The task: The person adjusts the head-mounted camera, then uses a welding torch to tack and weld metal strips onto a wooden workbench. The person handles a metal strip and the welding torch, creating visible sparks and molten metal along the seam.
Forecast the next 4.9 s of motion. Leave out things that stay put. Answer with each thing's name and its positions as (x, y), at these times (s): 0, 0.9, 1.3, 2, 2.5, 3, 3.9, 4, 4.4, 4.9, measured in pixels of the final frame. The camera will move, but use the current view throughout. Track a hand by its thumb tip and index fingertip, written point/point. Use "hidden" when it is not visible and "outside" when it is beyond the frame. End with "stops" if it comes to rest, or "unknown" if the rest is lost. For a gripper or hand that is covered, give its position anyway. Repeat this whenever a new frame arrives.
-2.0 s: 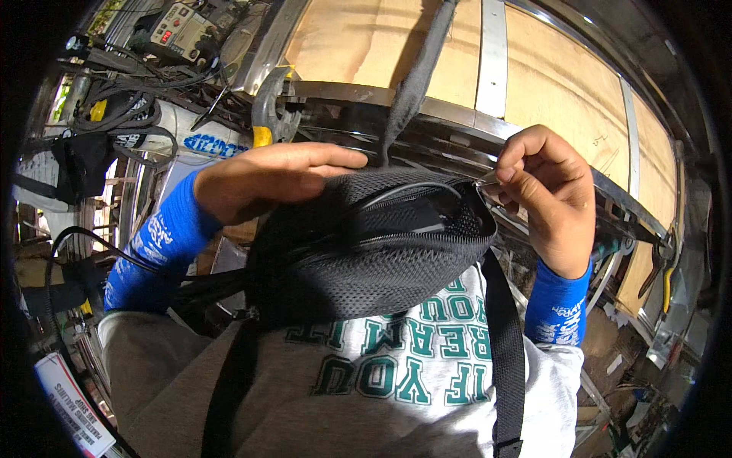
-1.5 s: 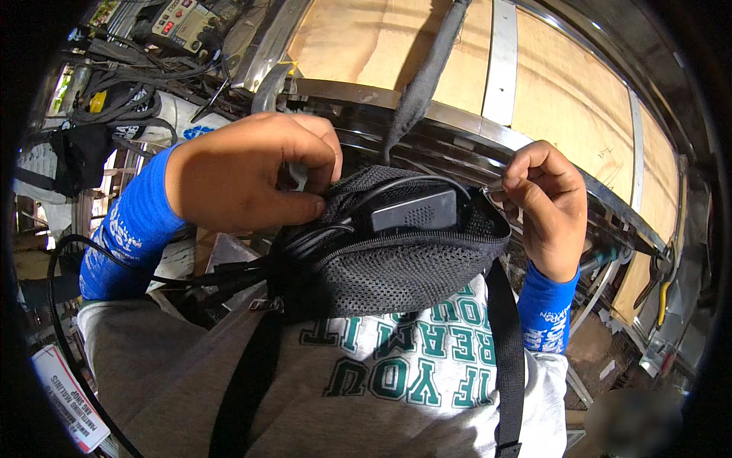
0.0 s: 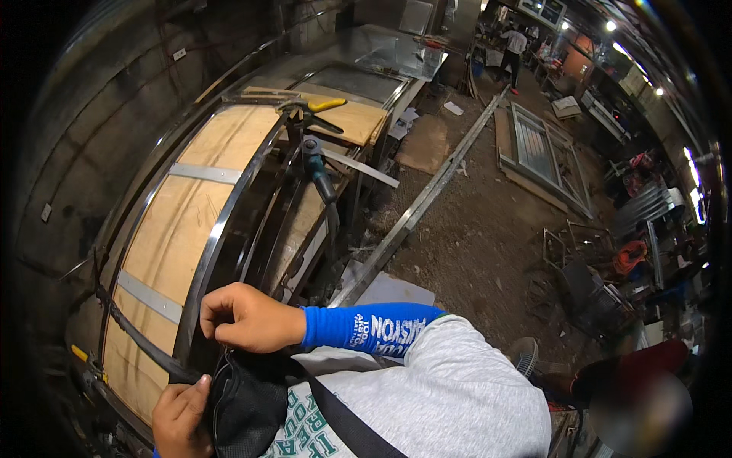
left hand: (200, 413)/(206, 378) (247, 450)/(238, 448) (254, 431)/(254, 417) (253, 419)/(251, 414) (254, 450)/(251, 441) outside outside outside (356, 454)/(341, 441) (351, 432)/(340, 423)
right hand: (222, 334)/(214, 334) (248, 417)/(238, 417) (248, 420)/(236, 415) (268, 423)/(265, 416) (289, 415)/(287, 409) (364, 378)/(358, 376) (366, 315)/(368, 313) (374, 308)/(373, 305) (371, 278)/(356, 291) (359, 331)/(320, 338)

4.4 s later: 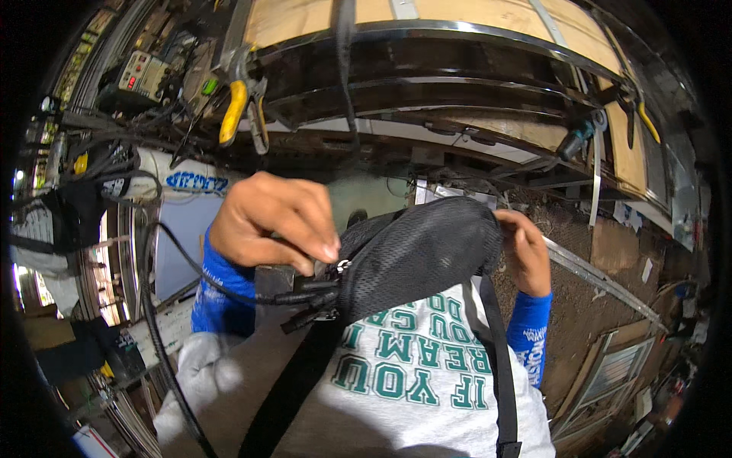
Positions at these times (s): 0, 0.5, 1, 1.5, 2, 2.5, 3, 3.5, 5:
left hand: (304, 279)/(319, 254) (319, 256)/(326, 241) (298, 268)/(310, 266) (369, 178)/(391, 199) (613, 144)/(603, 136) (620, 165)/(616, 151) (359, 258)/(346, 264) (359, 240)/(349, 242) (320, 324)/(315, 316)
right hand: (521, 228)/(495, 214) (468, 231)/(431, 188) (366, 216)/(352, 188) (321, 191)/(302, 171) (411, 178)/(383, 152) (309, 262)/(296, 266) (292, 308)/(295, 308) (576, 424)/(529, 408) (522, 314)/(487, 315)

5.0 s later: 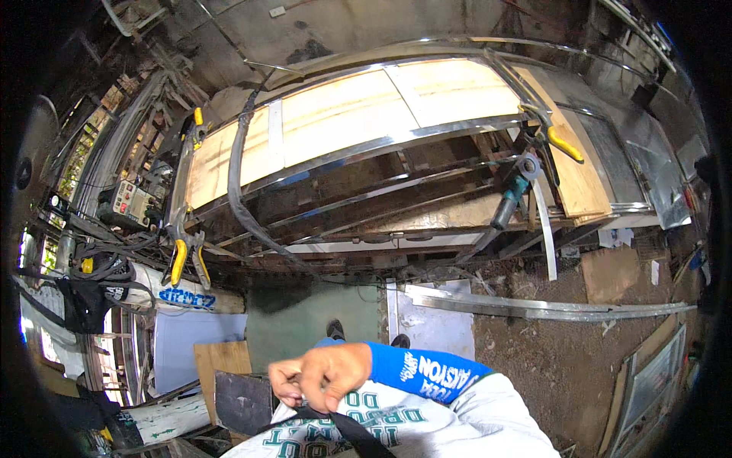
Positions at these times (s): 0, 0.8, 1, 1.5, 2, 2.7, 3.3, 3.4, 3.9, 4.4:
black TIG welding torch with pink nozzle: (254, 96) (254, 96) (254, 96) (254, 96) (258, 84) (522, 271) (509, 374) (479, 381) (420, 360) (427, 353)
left hand: (278, 419)/(278, 414) (268, 331)/(265, 324) (254, 311)/(252, 309) (265, 280)/(271, 288) (296, 324)/(295, 326) (303, 382)/(300, 382) (354, 319)/(348, 316) (359, 324)/(353, 320) (377, 283)/(371, 280) (376, 292)/(367, 278)
right hand: (348, 415)/(335, 413) (257, 279)/(253, 272) (259, 151)/(260, 144) (258, 130)/(274, 102) (260, 80)/(259, 90) (517, 295)/(549, 264) (500, 382)/(510, 374) (475, 386)/(478, 383) (410, 365)/(410, 366) (417, 359)/(418, 361)

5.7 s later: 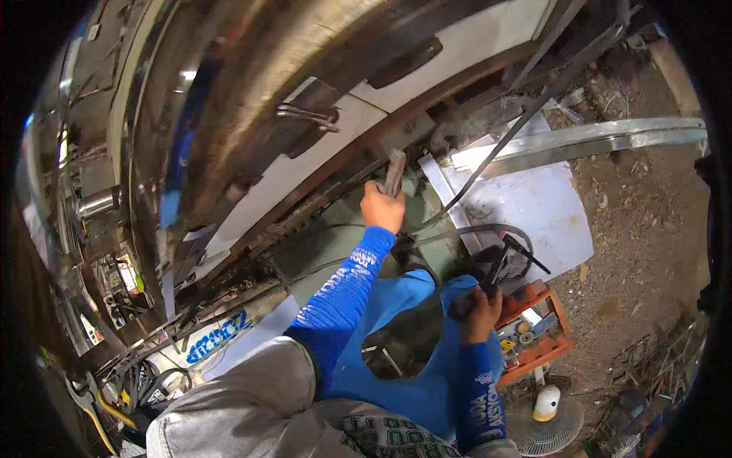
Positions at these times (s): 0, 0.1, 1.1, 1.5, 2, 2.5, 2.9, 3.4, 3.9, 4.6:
black TIG welding torch with pink nozzle: (494, 278) (494, 279) (517, 303) (582, 362) hidden hidden hidden hidden hidden hidden
metal welding ground clamp: (393, 175) (395, 182) (352, 124) stops
left hand: (400, 186)/(382, 182) (396, 197)/(373, 182) (399, 151)/(394, 153) (363, 308)/(339, 252) (278, 453)/(233, 363) (314, 343)/(317, 345) (210, 346)/(217, 348) (174, 318)/(179, 316) (176, 310)/(180, 308) (166, 309)/(171, 308)
right hand: (480, 287)/(485, 286) (479, 288)/(485, 287) (495, 319)/(502, 319) (555, 385)/(555, 384) unknown

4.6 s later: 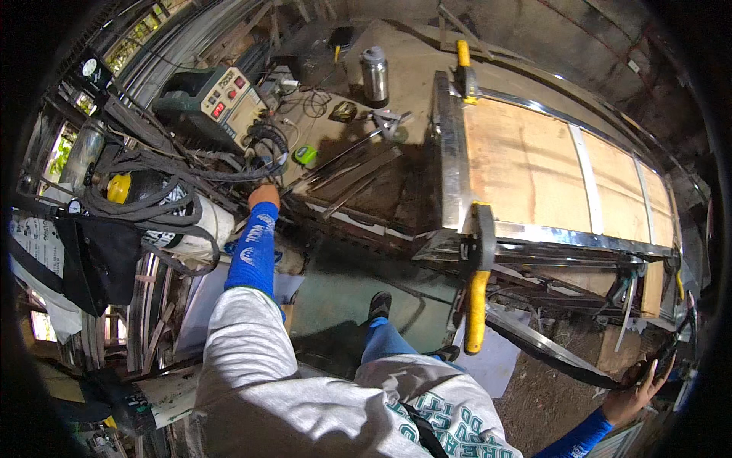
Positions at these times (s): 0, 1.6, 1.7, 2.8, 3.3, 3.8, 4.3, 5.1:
black TIG welding torch with pink nozzle: (663, 355) (672, 354) (672, 353) (670, 301) (697, 304) hidden (709, 278) (687, 273)
thin metal filler rod: hidden (260, 242) (259, 243) hidden (449, 408) (618, 263) (655, 196) (616, 219)
left hand: (270, 193)/(270, 197) (248, 286)/(248, 274) (248, 288)/(248, 276) (348, 446)/(345, 443) (442, 423)/(442, 411) (627, 250)/(625, 240) (669, 207)/(667, 208) (643, 239)/(649, 241)
right hand: (647, 369)/(662, 356) (645, 374)/(660, 362) (645, 373)/(660, 360) (672, 305)/(682, 289) (691, 318)/(701, 306) unknown

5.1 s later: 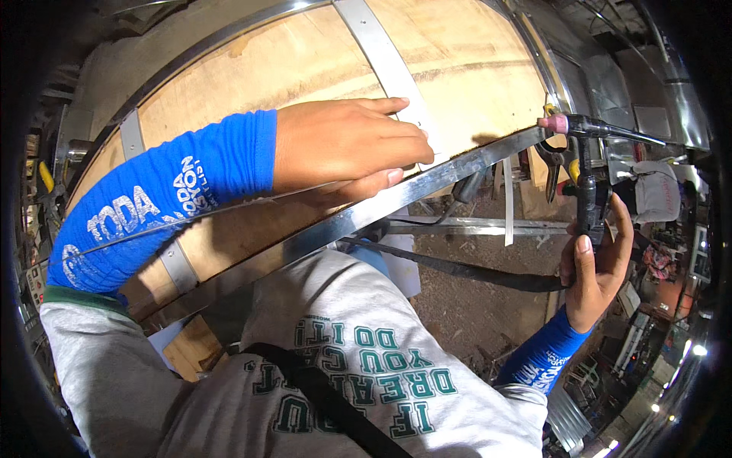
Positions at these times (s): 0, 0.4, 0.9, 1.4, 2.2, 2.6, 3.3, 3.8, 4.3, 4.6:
black TIG welding torch with pink nozzle: (588, 195) (553, 192) (548, 172) (514, 185) (516, 189) (517, 177) (510, 184) (517, 188) (522, 184) (516, 189)
thin metal filler rod: (234, 206) (243, 223) (244, 225) (239, 229) (240, 219) (241, 224) (245, 222) (239, 224) (256, 224) (249, 238)
left hand: (385, 170)/(422, 158) (383, 180)/(415, 172) (384, 189)/(407, 174) (378, 194)/(398, 182) (367, 188)/(398, 172) (371, 181)/(398, 176) (369, 190)/(398, 181) (362, 184)/(393, 178) (367, 201)/(378, 176) (374, 198)/(374, 187)
right hand: (583, 236)/(613, 197) (563, 225)/(586, 174) (566, 212)/(572, 158) (540, 220)/(541, 165) (546, 210)/(529, 157) (546, 212)/(544, 154) (543, 223)/(533, 165) (535, 217)/(529, 175) (553, 225)/(552, 168) (543, 231)/(547, 173)

